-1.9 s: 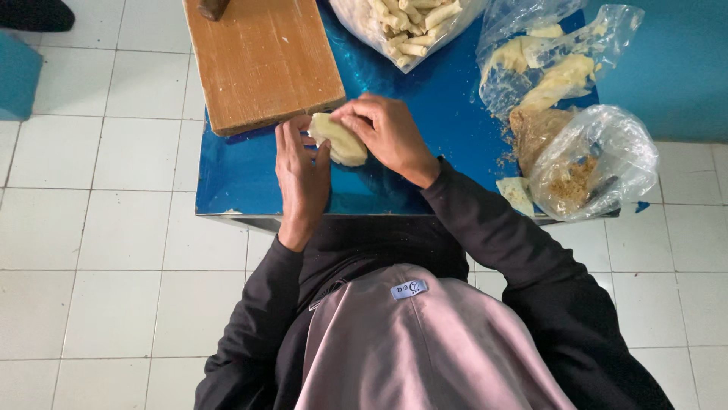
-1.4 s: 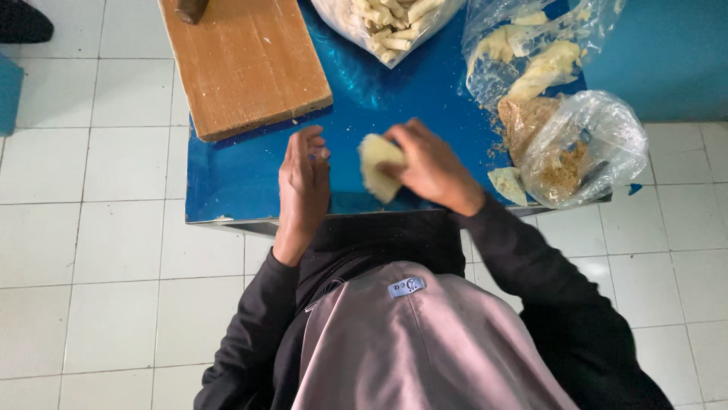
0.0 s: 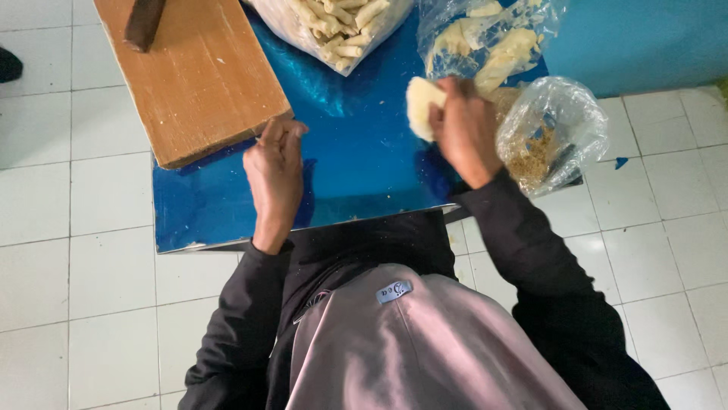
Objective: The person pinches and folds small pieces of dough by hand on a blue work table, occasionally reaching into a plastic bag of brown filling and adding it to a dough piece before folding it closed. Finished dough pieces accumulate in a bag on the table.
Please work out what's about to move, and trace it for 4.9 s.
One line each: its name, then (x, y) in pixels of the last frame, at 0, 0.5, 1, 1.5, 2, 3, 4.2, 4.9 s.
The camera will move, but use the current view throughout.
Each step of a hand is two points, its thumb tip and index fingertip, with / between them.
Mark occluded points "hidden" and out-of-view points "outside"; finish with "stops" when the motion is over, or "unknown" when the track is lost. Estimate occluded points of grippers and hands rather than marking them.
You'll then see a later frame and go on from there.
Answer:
stack of pale yellow dough wrappers: (424, 108) (418, 128) (396, 125) (431, 97) (367, 129) (342, 153) (299, 150) (299, 150)
thin dough wrapper: hidden hidden hidden hidden hidden (389, 130) (391, 156) (386, 157)
left hand: (295, 128)/(300, 128) (334, 113)/(343, 117) (318, 113)/(309, 93) (307, 123)/(322, 112) (347, 129)/(366, 116) (334, 150)/(322, 135) (363, 187)/(371, 155) (377, 192)/(374, 167)
right hand: (419, 110)/(421, 91) (424, 135)/(429, 115) (405, 123)/(405, 101) (438, 91)/(446, 71) (373, 135)/(379, 110) (412, 119)/(404, 117) (462, 71)/(436, 75) (420, 152)/(384, 137)

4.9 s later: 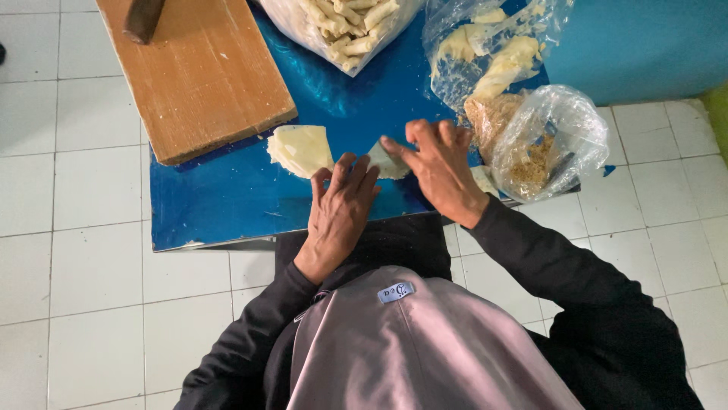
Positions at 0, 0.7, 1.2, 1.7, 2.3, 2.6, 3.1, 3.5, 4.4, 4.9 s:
left hand: (377, 194)/(374, 169) (365, 166)/(366, 155) (361, 168)/(370, 150) (369, 163)/(363, 139) (379, 163)/(374, 135) (386, 180)/(381, 142) (379, 167)/(380, 144) (384, 177)/(386, 161) (386, 164)/(383, 157) (383, 161)/(384, 149)
right hand: (420, 155)/(385, 139) (552, 143)/(539, 144) (529, 149)/(531, 146) (550, 129)/(553, 124) (400, 165)/(387, 158) (429, 185)/(406, 167) (428, 187)/(408, 171) (404, 174)/(396, 157) (392, 164)/(393, 155) (392, 156)/(393, 151)

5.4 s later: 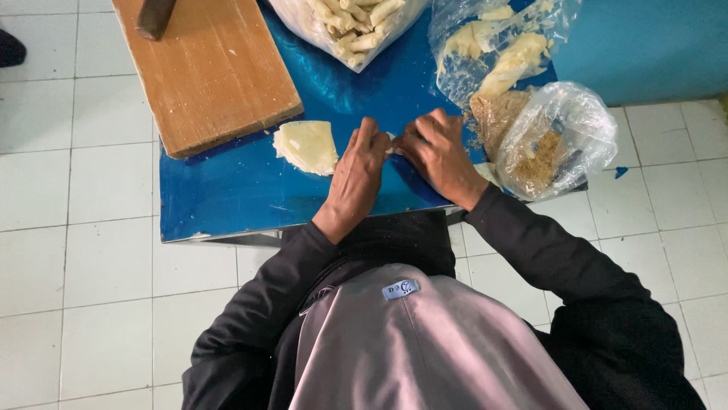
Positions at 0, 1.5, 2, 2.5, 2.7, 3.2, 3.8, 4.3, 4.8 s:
thin dough wrapper: (390, 145) (355, 61) hidden hidden hidden hidden hidden hidden hidden
thin dough wrapper: hidden hidden (333, 120) (379, 155) (387, 157) (392, 154) (389, 154) stops
left hand: (378, 157)/(385, 144) (289, 148)/(281, 131) (294, 150)/(282, 129) (298, 150)/(289, 127) (356, 168)/(359, 141) (393, 198)/(392, 166) (392, 200)/(390, 169) stops
right hand: (398, 151)/(395, 143) (339, 76)/(351, 61) (348, 117)/(347, 118) (392, 171)/(386, 156) (440, 112)/(421, 102) (468, 64)/(439, 67) (421, 149)/(383, 140) (414, 154)/(379, 140) (480, 90)/(455, 83)

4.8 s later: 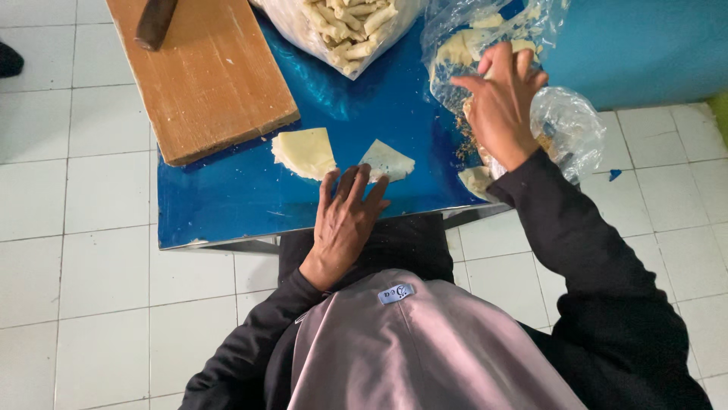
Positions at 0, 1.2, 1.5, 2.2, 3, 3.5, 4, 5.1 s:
left hand: (385, 203)/(384, 175) (379, 200)/(377, 174) (363, 186)/(353, 166) (360, 175)/(361, 167) (369, 167)/(370, 155) (373, 183)/(370, 154) (374, 185)/(371, 156) (384, 189)/(378, 156)
right hand: (474, 96)/(449, 89) (554, 133)/(534, 136) (558, 146)/(542, 141) (528, 127)/(531, 125) (412, 179)/(383, 167) (420, 198)/(404, 182) (412, 169)/(415, 165) (412, 168)/(406, 154)

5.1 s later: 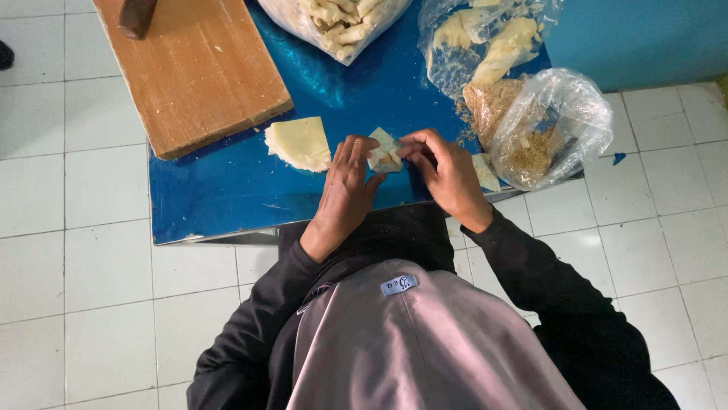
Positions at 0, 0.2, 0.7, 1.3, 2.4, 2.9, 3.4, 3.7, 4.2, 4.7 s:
thin dough wrapper: (384, 153) (384, 152) (385, 149) (384, 145) (383, 144) (381, 142) (381, 136) (373, 131) (377, 127) hidden
left hand: (382, 178)/(375, 144) (384, 179)/(378, 147) (384, 174)/(381, 155) (375, 146)/(376, 147) (377, 149)/(375, 149) (372, 152)/(372, 145) (363, 155)/(372, 138) (360, 150)/(359, 139) (280, 130)/(264, 135) (254, 131)/(256, 135)
right hand: (411, 156)/(405, 142) (406, 167)/(400, 156) (397, 148)/(398, 144) (391, 158)/(385, 149) (387, 155)/(386, 144) (387, 149)/(390, 140) (402, 152)/(388, 137) (402, 136)/(379, 119) (378, 134)/(363, 93) (380, 20)/(400, 52)

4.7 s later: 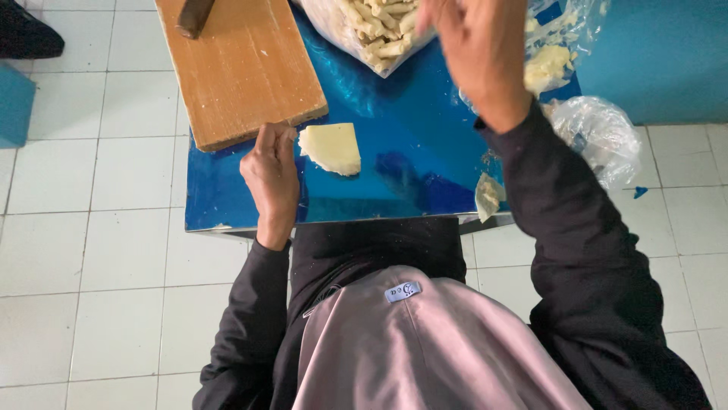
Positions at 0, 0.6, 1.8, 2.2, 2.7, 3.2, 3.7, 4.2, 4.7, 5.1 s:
torn thin dough wrapper: hidden (324, 142) (345, 135) (379, 125) (446, 101) (393, 155) (402, 161) (408, 159) stops
thin dough wrapper piece: hidden hidden hidden (338, 141) (324, 131) (375, 145) (402, 154) stops
left hand: (285, 132)/(287, 136) (308, 138)/(304, 133) (334, 140)/(320, 129) (329, 136)/(315, 140) (325, 139)/(309, 134) (375, 156)/(359, 122) (394, 169)/(384, 141) (391, 167)/(382, 136) (393, 167)/(384, 136) (394, 167)/(388, 140)
right hand: (418, 37)/(434, 69) (334, 133)/(339, 131) (361, 126)/(356, 132) (404, 113)/(394, 114) (454, 107)/(451, 93) (404, 159)/(398, 148) (413, 162)/(418, 143) (499, 87)/(476, 81) (485, 51)/(464, 58) (487, 82)/(452, 92)

